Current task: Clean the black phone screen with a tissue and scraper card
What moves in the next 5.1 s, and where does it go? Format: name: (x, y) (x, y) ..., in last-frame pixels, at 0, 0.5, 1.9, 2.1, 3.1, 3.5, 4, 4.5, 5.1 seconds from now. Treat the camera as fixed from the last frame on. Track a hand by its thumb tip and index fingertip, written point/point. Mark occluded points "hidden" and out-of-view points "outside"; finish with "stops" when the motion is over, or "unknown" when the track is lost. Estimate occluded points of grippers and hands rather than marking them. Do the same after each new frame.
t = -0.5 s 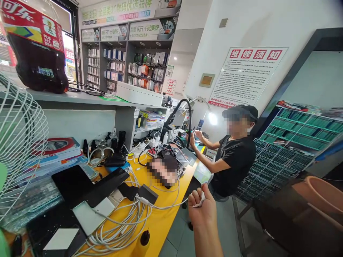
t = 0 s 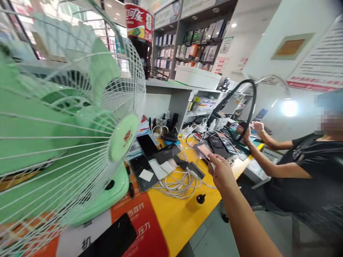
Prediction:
black phone: (110, 241) outside outside outside outside outside outside outside (97, 252)
white tissue: (232, 205) (192, 217) outside outside outside outside outside outside outside
small bottle with black nozzle cap: (196, 203) (196, 203) (196, 203) (196, 203) (154, 249) (175, 239) (183, 204) stops
right hand: (209, 151)/(211, 159) (191, 212)/(185, 201) (202, 221)/(208, 218) (191, 203)/(195, 194) outside/(143, 236) (167, 241)/(166, 223) (179, 207)/(185, 190) outside outside

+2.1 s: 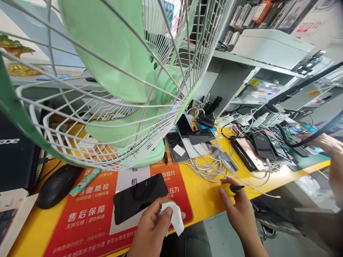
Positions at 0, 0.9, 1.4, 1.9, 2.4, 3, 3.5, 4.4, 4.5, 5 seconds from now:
white tissue: (173, 216) (166, 209) (153, 213) (141, 226) (158, 231) (133, 198) (126, 195) (118, 198) (138, 191) (156, 188)
small bottle with black nozzle cap: (228, 191) (186, 208) (205, 210) (214, 186) stops
left hand: (172, 205)/(176, 208) (168, 200)/(176, 197) (148, 203)/(155, 197) (133, 219)/(140, 209) (148, 233)/(150, 217) (118, 216)/(117, 191) stops
right hand: (223, 189)/(227, 183) (182, 214)/(178, 195) (197, 208)/(198, 194) (209, 188)/(219, 175) (161, 226)/(154, 221) (135, 213)/(130, 200) (136, 196)/(131, 194) (129, 202)/(125, 195) (143, 195)/(136, 190) (153, 199)/(145, 192)

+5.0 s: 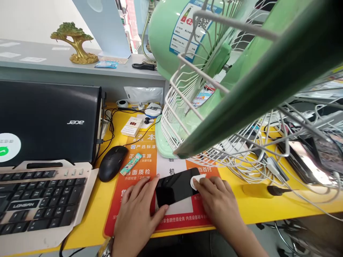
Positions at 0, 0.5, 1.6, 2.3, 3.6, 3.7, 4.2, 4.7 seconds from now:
white tissue: (195, 182) (198, 184) (161, 181) (181, 177) (196, 186) (200, 176) (197, 175) (187, 179)
left hand: (161, 200)/(159, 177) (160, 201)/(159, 177) (152, 205)/(152, 176) (153, 204)/(156, 176) stops
right hand: (191, 192)/(184, 183) (206, 194)/(196, 185) (164, 186)/(160, 185) (186, 180)/(181, 180) (199, 189)/(192, 188) (200, 182)/(195, 182) (199, 178)/(193, 180) (188, 183)/(183, 183)

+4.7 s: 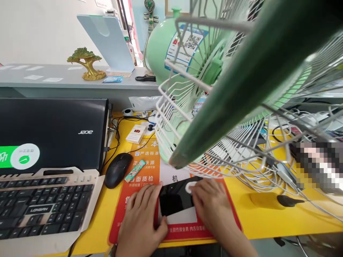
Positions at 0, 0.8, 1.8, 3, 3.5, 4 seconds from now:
black phone: (181, 196) (183, 191) (186, 190) (185, 195) (184, 198) (168, 209)
white tissue: (190, 187) (171, 203) (160, 201) (229, 189) (232, 191) (232, 191)
left hand: (157, 213)/(161, 185) (156, 213)/(163, 186) (157, 211)/(162, 187) (156, 210)/(162, 186) (161, 229)/(164, 205) unknown
right hand: (191, 191)/(186, 191) (179, 207)/(172, 206) (172, 202)/(169, 202) (228, 193)/(229, 179) (194, 212)/(192, 193) (181, 228)/(172, 199)

